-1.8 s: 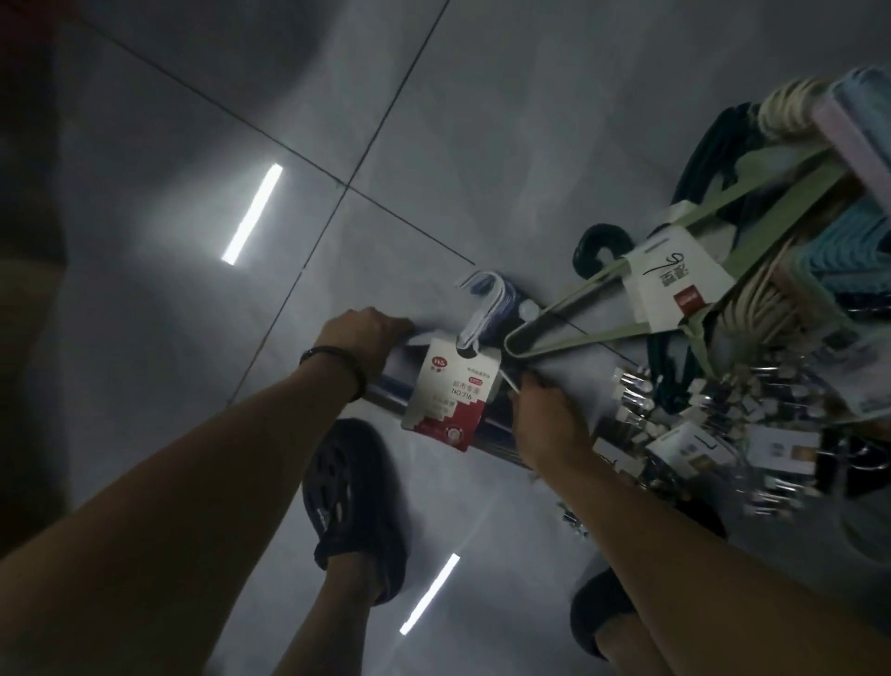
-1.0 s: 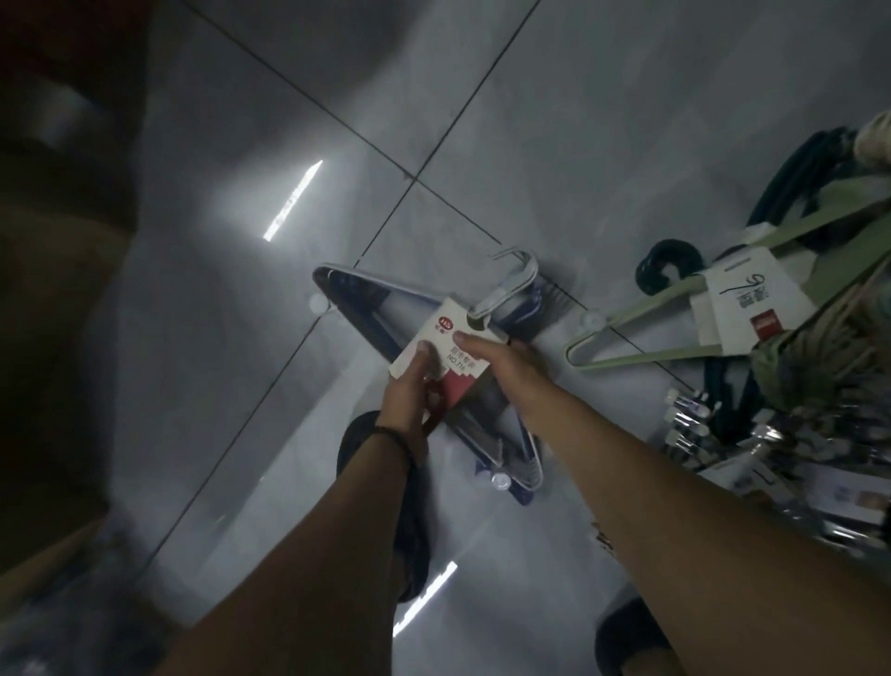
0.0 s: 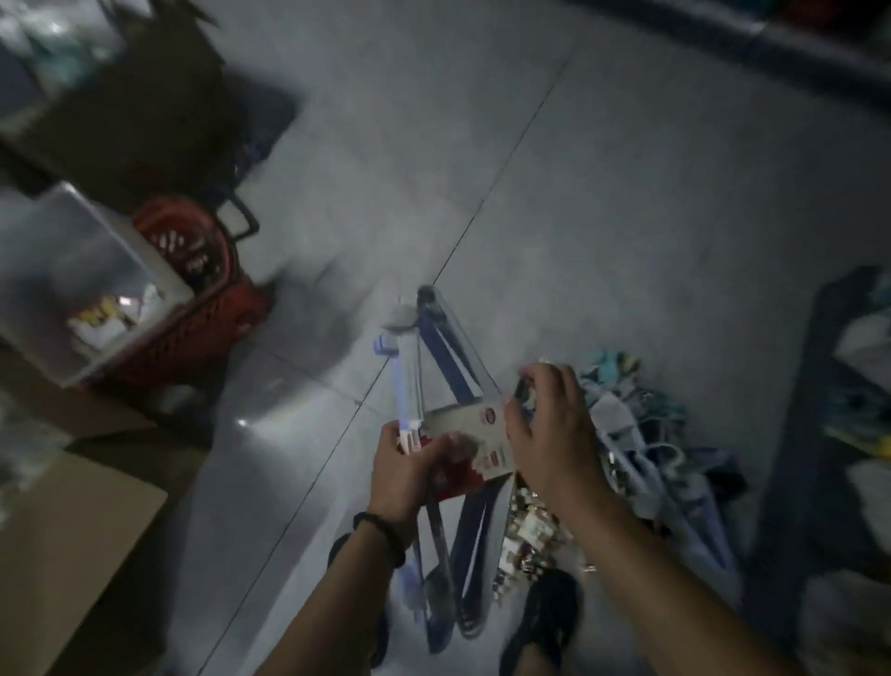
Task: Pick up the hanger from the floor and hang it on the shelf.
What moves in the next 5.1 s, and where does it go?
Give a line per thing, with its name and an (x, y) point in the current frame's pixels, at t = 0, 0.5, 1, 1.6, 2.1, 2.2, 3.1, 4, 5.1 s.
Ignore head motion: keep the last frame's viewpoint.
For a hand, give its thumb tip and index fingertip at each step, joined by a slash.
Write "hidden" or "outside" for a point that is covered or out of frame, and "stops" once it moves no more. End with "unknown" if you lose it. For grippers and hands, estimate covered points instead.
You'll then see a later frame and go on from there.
white hanger pack with red and white label: (462, 449) outside hidden hidden hidden hidden hidden hidden hidden

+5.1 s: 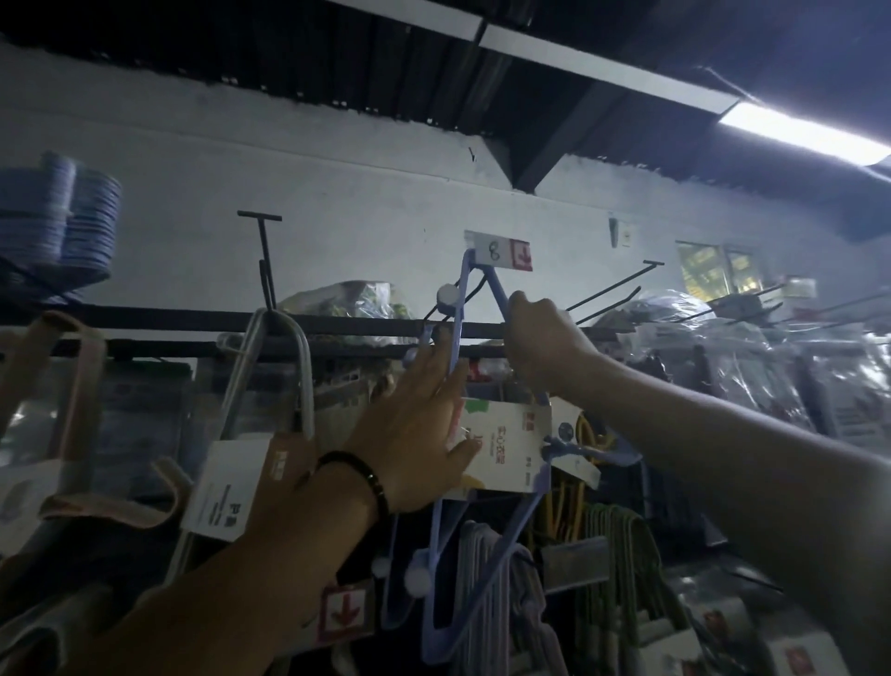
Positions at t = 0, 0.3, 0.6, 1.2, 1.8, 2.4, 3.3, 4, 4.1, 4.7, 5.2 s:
periwinkle blue hanger pack: (490, 446) (475, 461) (450, 467) (486, 467) outside stops
left hand: (483, 434)/(464, 347) (460, 458)/(456, 370) (404, 471)/(437, 407) (457, 460)/(431, 450) unknown
right hand: (520, 338)/(521, 322) (486, 369)/(492, 352) (471, 402)/(472, 382) (484, 380)/(492, 384) unknown

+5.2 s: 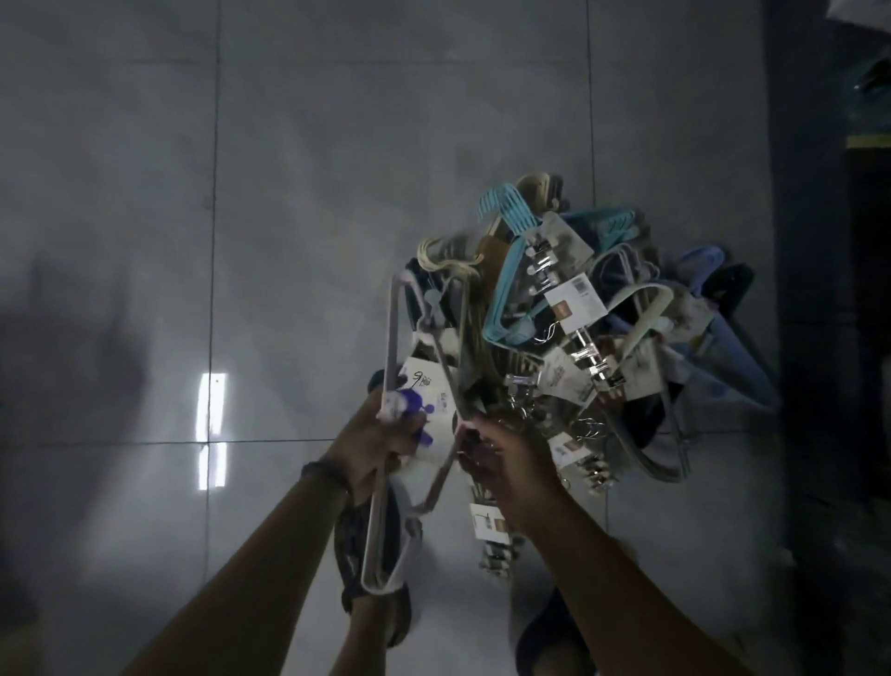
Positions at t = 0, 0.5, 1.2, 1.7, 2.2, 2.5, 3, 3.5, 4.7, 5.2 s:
pink and pale blue hanger pack: (422, 411) (420, 391) (411, 410) (395, 433) hidden hidden hidden hidden hidden hidden
olive green hanger pack: (418, 376) (431, 388) (415, 407) (381, 434) hidden hidden hidden hidden hidden hidden
left hand: (426, 425)/(424, 403) (432, 396)/(407, 377) (420, 416)/(417, 404) (399, 447)/(389, 417) unknown
right hand: (465, 425)/(468, 420) (472, 430)/(471, 427) (488, 466)/(496, 400) (493, 424)/(495, 381) unknown

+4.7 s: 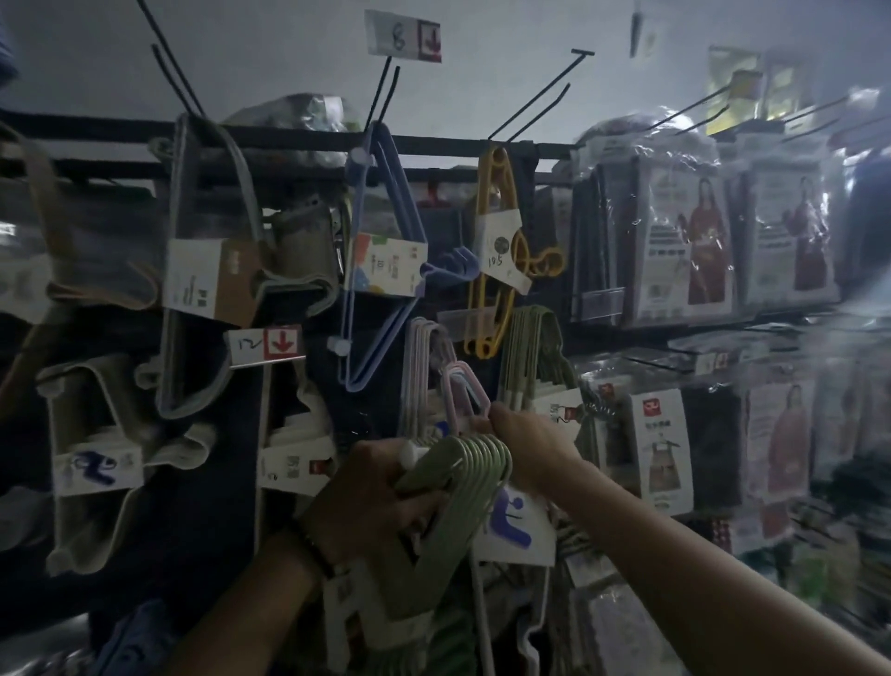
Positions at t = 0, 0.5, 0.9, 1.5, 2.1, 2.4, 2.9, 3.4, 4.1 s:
pink and pale blue hanger pack: (512, 523) (512, 472) (486, 470) (461, 449) hidden hidden hidden hidden hidden
olive green hanger pack: (397, 578) (432, 523) (420, 522) (388, 530) outside outside outside outside outside
left hand: (447, 488)/(449, 475) (463, 436)/(471, 423) (445, 430)/(450, 414) (374, 418)/(376, 442) outside outside outside outside outside
right hand: (478, 431)/(489, 431) (496, 375)/(506, 386) (466, 392)/(478, 387) (469, 395)/(472, 396) outside/(1, 521) outside outside outside outside

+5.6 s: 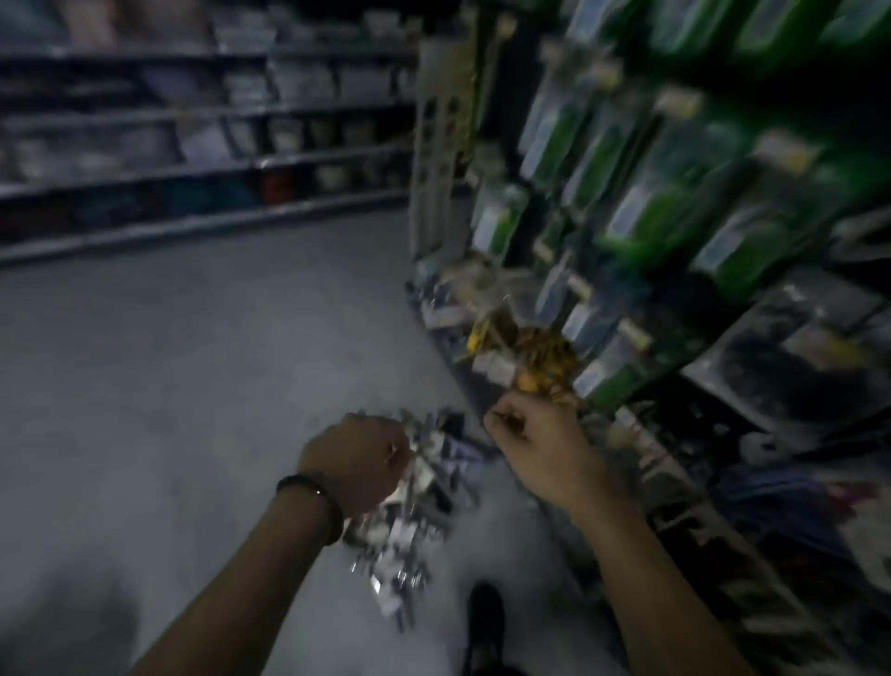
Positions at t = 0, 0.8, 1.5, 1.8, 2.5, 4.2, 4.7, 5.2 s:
mint and peach hanger pack: hidden (393, 478) (393, 478) (393, 478) (391, 483) (435, 467) (448, 451) (461, 434)
turquoise hanger pack: hidden (369, 432) (369, 432) (369, 432) (369, 432) (376, 430) (380, 446) (386, 464)
metal clip hanger pack: hidden (387, 421) (366, 458) (345, 473) (308, 511) stops
left hand: (414, 443)/(403, 456) (405, 492)/(403, 493) (377, 458)/(375, 469) (360, 479)/(360, 478) (387, 505)/(377, 486) (373, 471)/(378, 473) unknown
right hand: (486, 417)/(500, 438) (434, 478)/(441, 481) (380, 480)/(381, 481) (364, 499)/(370, 498) (398, 471)/(403, 475) (448, 454)/(452, 459) unknown

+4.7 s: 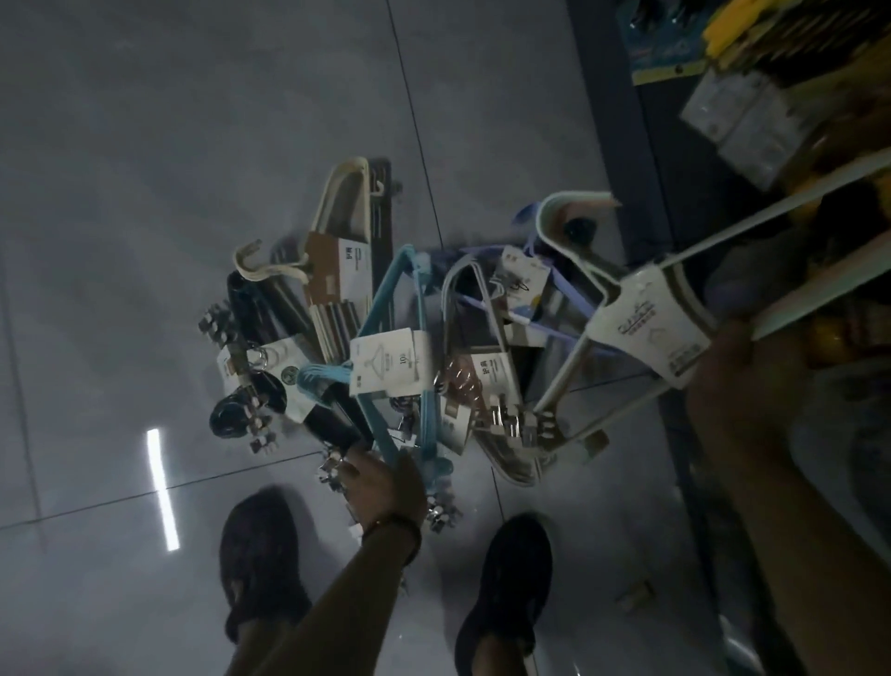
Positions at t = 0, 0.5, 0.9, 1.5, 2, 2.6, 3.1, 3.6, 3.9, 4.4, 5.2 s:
mint and peach hanger pack: (581, 368) (642, 336) (615, 311) (365, 384) (356, 381) (352, 358) hidden hidden hidden hidden hidden
turquoise hanger pack: (386, 300) (388, 372) (388, 372) (355, 377) (350, 368) (325, 329) hidden hidden hidden hidden hidden
metal clip hanger pack: (452, 422) (459, 428) (470, 458) (431, 461) (431, 461) hidden hidden hidden hidden hidden hidden

